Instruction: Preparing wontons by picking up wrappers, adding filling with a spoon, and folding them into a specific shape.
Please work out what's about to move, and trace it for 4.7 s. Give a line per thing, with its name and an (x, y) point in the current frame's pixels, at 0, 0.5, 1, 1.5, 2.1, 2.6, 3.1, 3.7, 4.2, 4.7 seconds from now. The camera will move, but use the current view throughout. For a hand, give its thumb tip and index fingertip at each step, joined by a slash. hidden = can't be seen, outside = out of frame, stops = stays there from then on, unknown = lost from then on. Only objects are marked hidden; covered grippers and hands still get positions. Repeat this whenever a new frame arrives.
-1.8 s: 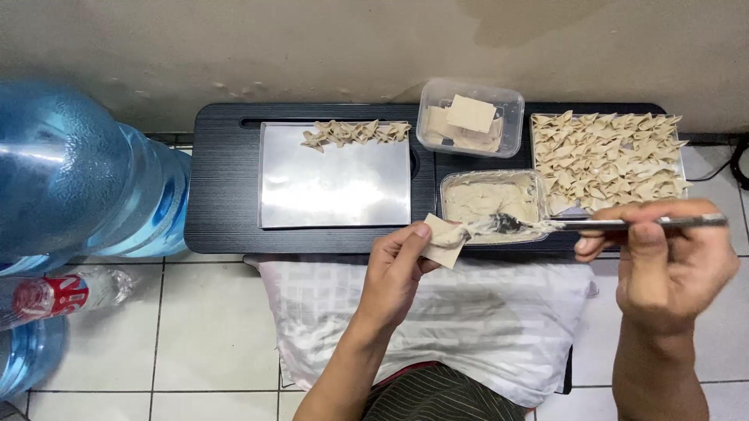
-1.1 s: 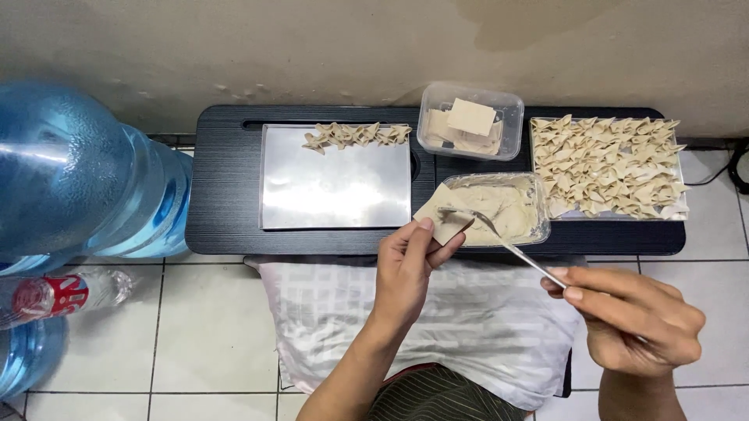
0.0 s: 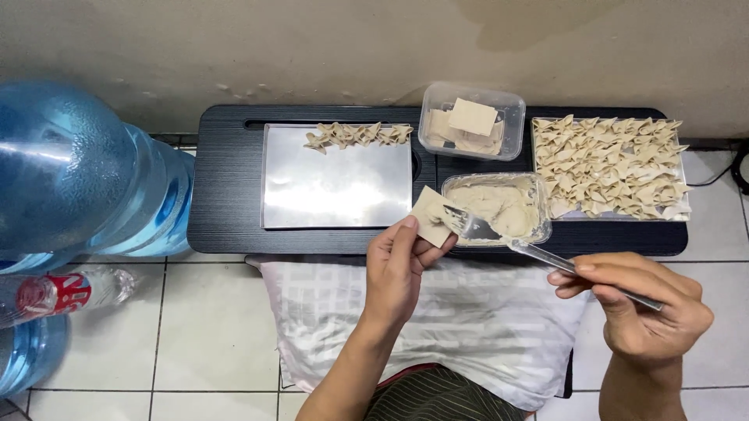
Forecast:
metal fork: (548, 257) (534, 253) (540, 246) (560, 265) (532, 268) (527, 269) (524, 277) (540, 259) (542, 248) (549, 270)
left hand: (409, 221)/(440, 219) (397, 222)/(427, 217) (404, 229)/(428, 203) (416, 237)/(438, 217) (420, 234)/(435, 210) (422, 231)/(441, 226) (421, 235)/(442, 240) (416, 240)/(446, 231) (414, 242)/(445, 231) (409, 247)/(430, 221)
right hand: (589, 284)/(586, 267) (584, 275)/(575, 263) (586, 259)/(586, 248) (598, 286)/(610, 279) (562, 296)/(563, 295) (549, 303)/(553, 293) (553, 301)/(548, 284) (595, 275)/(575, 262) (607, 253)/(584, 240) (593, 293)/(582, 276)

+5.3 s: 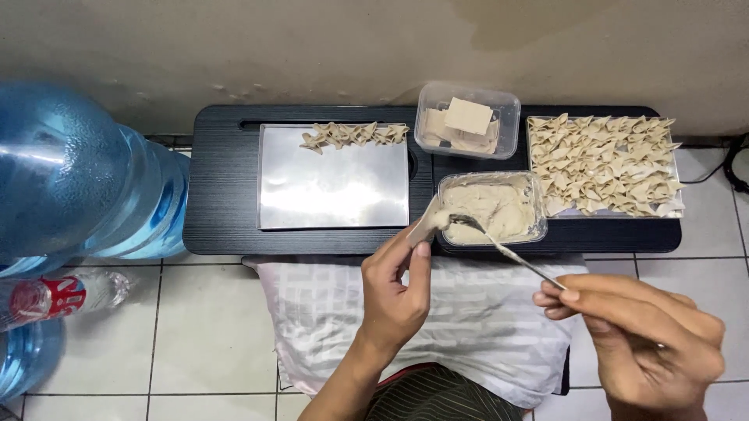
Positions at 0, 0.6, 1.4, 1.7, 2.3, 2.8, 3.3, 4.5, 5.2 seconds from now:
square wonton wrapper with filling: (428, 222) (434, 224) (437, 225) (439, 230) (441, 241) (440, 237) (433, 215) (440, 216) (441, 216)
metal fork: (538, 272) (523, 278) (525, 242) (522, 240) (518, 239) (532, 244) (576, 207) (528, 221) (544, 200)
left hand: (425, 250)/(432, 215) (411, 234)/(442, 236) (413, 234)/(441, 225) (411, 232)/(442, 226) (417, 232)/(451, 222) (415, 227)/(449, 214) (403, 210)/(439, 201) (412, 210)/(439, 189) (416, 213)/(441, 191)
right hand: (572, 310)/(569, 296) (552, 319)/(551, 312) (557, 260)/(550, 236) (546, 253)/(528, 235) (550, 249)/(537, 230) (573, 250)/(564, 233) (620, 232)/(612, 211) (548, 238)/(549, 219) (566, 199)/(559, 201)

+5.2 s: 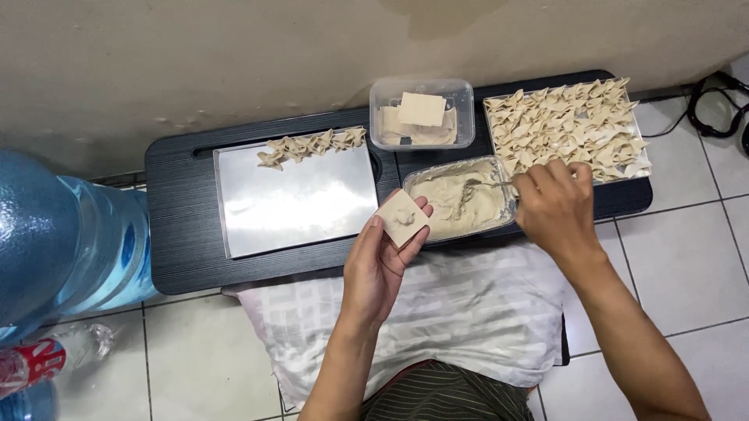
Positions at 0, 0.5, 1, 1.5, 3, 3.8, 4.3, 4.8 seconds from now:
square wonton wrapper with filling: (401, 218) (404, 218) (406, 216) (408, 217) (402, 216) (394, 219) (397, 223) (416, 228)
metal fork: (506, 184) (515, 190) (524, 186) (532, 183) (502, 211) (500, 219) stops
left hand: (375, 219)/(399, 192) (377, 219)/(401, 193) (380, 217)/(406, 193) (382, 217)/(408, 194) (380, 226)/(400, 189) (370, 228)/(382, 189) (376, 237)/(390, 196) (394, 228)/(419, 223)
right hand: (526, 180)/(520, 182) (529, 185)/(541, 183) (546, 180)/(553, 183) (558, 179)/(564, 182) (545, 214)/(538, 212) (537, 224)/(522, 216) (542, 221)/(526, 216) (549, 218)/(541, 225)

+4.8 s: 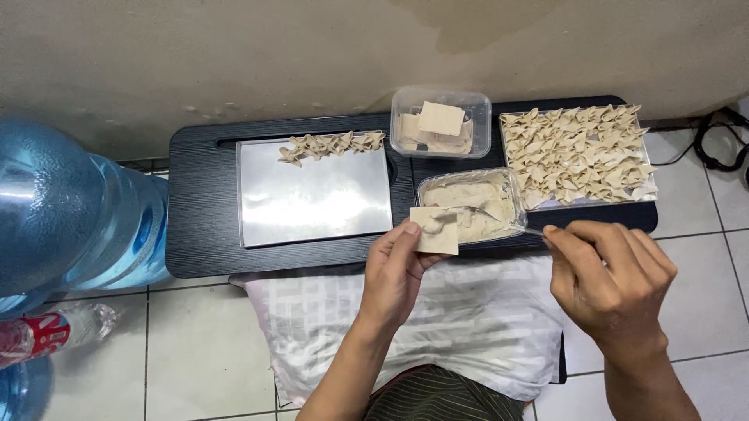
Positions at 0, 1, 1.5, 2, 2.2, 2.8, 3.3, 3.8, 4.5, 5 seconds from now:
metal fork: (518, 227) (523, 236) (528, 236) (529, 238) (527, 240) (529, 239) (534, 241) (528, 247) (544, 239) (539, 239)
left hand: (413, 228)/(437, 225) (418, 242)/(444, 234) (414, 234)/(416, 263) (406, 235)/(411, 268) (412, 244)/(432, 249) (403, 242)/(420, 270) (410, 259)/(432, 240) (417, 243)/(435, 253) (407, 241)/(433, 257) (413, 252)/(443, 244)
right hand: (565, 230)/(558, 235) (567, 238)/(553, 236) (568, 236)/(550, 228) (580, 240)/(562, 239) (571, 246)/(560, 245) (582, 256)/(553, 240) (578, 241)/(568, 244) (588, 250)/(555, 237) (582, 242)/(566, 219) (584, 239)/(572, 226)

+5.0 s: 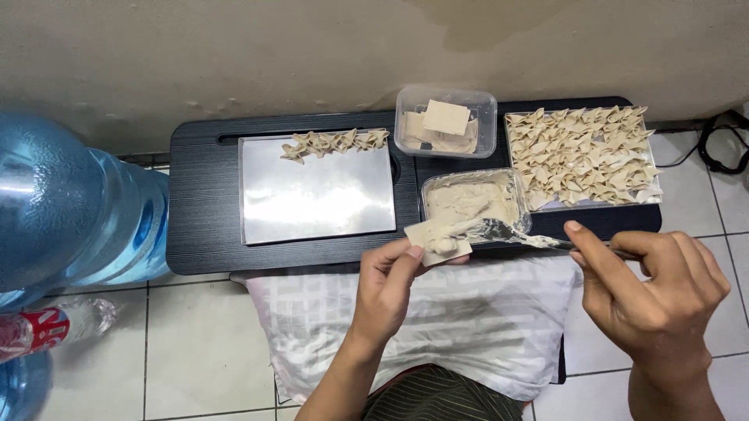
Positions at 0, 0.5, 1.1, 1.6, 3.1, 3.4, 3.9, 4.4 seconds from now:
square wonton wrapper with filling: (438, 241) (432, 234) (439, 228) (444, 227) (445, 229) (439, 231) (432, 227) (446, 229)
left hand: (419, 253)/(450, 245) (408, 238)/(440, 234) (432, 262)/(448, 259) (433, 251)/(465, 245) (422, 240)/(424, 268) (413, 233)/(420, 264) (409, 233)/(442, 222) (423, 241)/(455, 241)
right hand: (590, 242)/(579, 229) (598, 251)/(576, 243) (601, 239)/(586, 237) (589, 239)/(578, 232) (606, 247)/(584, 243) (609, 247)/(582, 239) (615, 241)/(592, 241) (608, 249)/(581, 241)

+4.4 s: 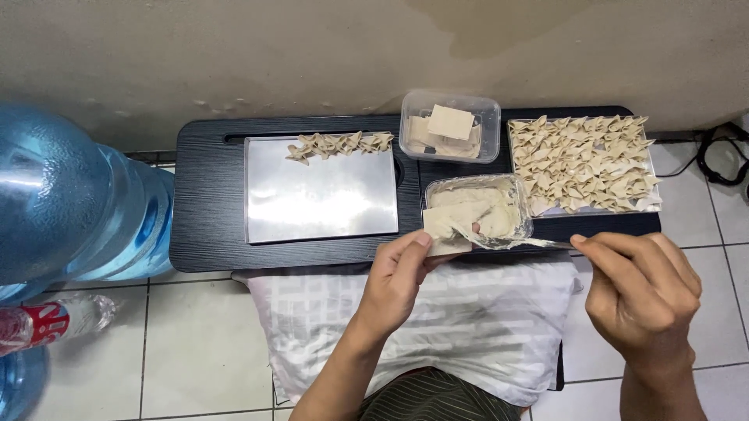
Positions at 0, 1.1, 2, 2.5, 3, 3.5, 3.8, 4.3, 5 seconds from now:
metal fork: (547, 243) (550, 242) (546, 244) (553, 240) (550, 247) (560, 243) (560, 247) (556, 244) (564, 237)
left hand: (425, 241)/(457, 241) (422, 250)/(445, 264) (427, 250)/(435, 277) (412, 238)/(445, 232) (417, 252)/(428, 279) (415, 241)/(449, 246) (412, 242)/(446, 237) (417, 248)/(453, 243) (408, 240)/(440, 225)
right hand: (608, 250)/(581, 243) (608, 258)/(591, 253) (611, 259)/(576, 238) (623, 259)/(584, 241) (614, 250)/(594, 255) (620, 254)/(599, 251) (622, 252)/(600, 252) (619, 250)/(597, 249) (631, 244)/(609, 246)

